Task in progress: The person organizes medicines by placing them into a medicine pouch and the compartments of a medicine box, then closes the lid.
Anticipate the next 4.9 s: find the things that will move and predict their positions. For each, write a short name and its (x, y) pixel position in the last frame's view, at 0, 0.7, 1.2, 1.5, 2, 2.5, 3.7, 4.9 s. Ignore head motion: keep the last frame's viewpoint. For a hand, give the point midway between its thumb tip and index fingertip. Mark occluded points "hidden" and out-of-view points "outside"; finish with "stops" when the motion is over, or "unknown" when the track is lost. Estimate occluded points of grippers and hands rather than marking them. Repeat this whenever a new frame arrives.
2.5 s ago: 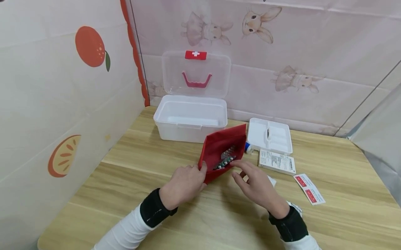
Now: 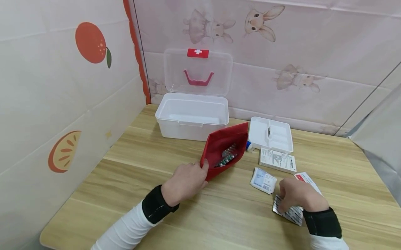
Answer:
silver foil blister pack: (288, 211) (286, 206) (280, 202) (272, 191) (268, 168) (272, 157) (260, 149) (240, 154)
right hand: (278, 204) (277, 199) (272, 196) (267, 187) (267, 165) (274, 152) (258, 155) (237, 166)

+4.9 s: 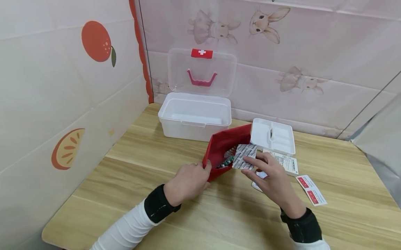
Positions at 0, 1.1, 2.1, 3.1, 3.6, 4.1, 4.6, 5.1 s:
silver foil blister pack: (244, 157) (230, 161) (229, 157) (225, 164) hidden hidden hidden hidden
right hand: (240, 167) (227, 164) (229, 159) (226, 163) (241, 158) (267, 149) (292, 148) (298, 152)

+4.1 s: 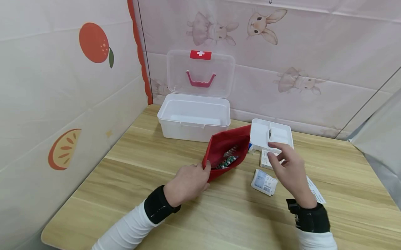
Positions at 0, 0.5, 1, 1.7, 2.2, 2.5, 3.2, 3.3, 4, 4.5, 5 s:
right hand: (266, 149) (291, 148) (296, 152) (272, 161) (250, 155) (248, 152) (248, 157) (249, 157) (246, 155) (246, 157) (242, 161)

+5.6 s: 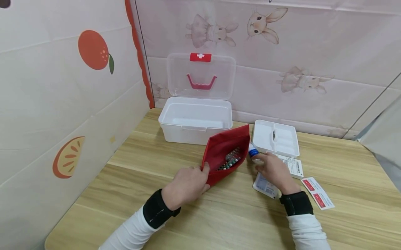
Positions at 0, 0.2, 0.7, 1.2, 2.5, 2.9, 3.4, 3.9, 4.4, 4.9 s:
white bandage roll with blue label: (254, 154) (253, 155) (251, 157) (254, 158) (261, 141) (261, 140) (256, 143) (238, 155) (227, 161) (227, 161)
right hand: (251, 164) (253, 161) (245, 161) (246, 168) (258, 144) (259, 140) (265, 144) (242, 153) (230, 158) (230, 155)

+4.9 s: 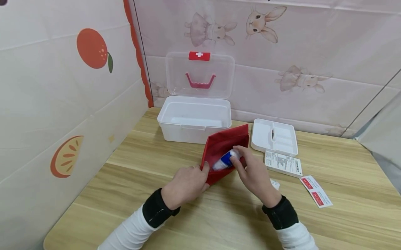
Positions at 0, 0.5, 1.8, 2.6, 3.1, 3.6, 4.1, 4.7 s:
white bandage roll with blue label: (226, 160) (223, 160) (215, 162) (216, 162) (219, 161) (218, 162) (220, 161) (223, 158)
left hand: (206, 176) (206, 175) (205, 174) (207, 171) (208, 171) (207, 170) (209, 171) (213, 170)
right hand: (229, 154) (229, 153) (218, 170) (203, 181) (204, 178) (206, 176) (209, 175) (212, 174)

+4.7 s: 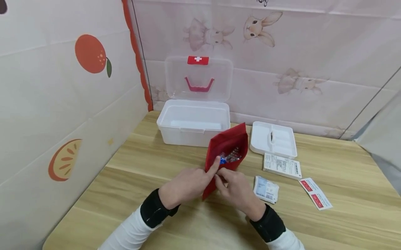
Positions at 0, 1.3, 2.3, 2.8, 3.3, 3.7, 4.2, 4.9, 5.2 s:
left hand: (212, 173) (214, 176) (215, 177) (214, 178) (214, 179) (213, 179) (209, 162) (203, 170) (204, 175)
right hand: (211, 177) (218, 171) (225, 166) (229, 164) (232, 164) (233, 162) (225, 166) (221, 171) (223, 171)

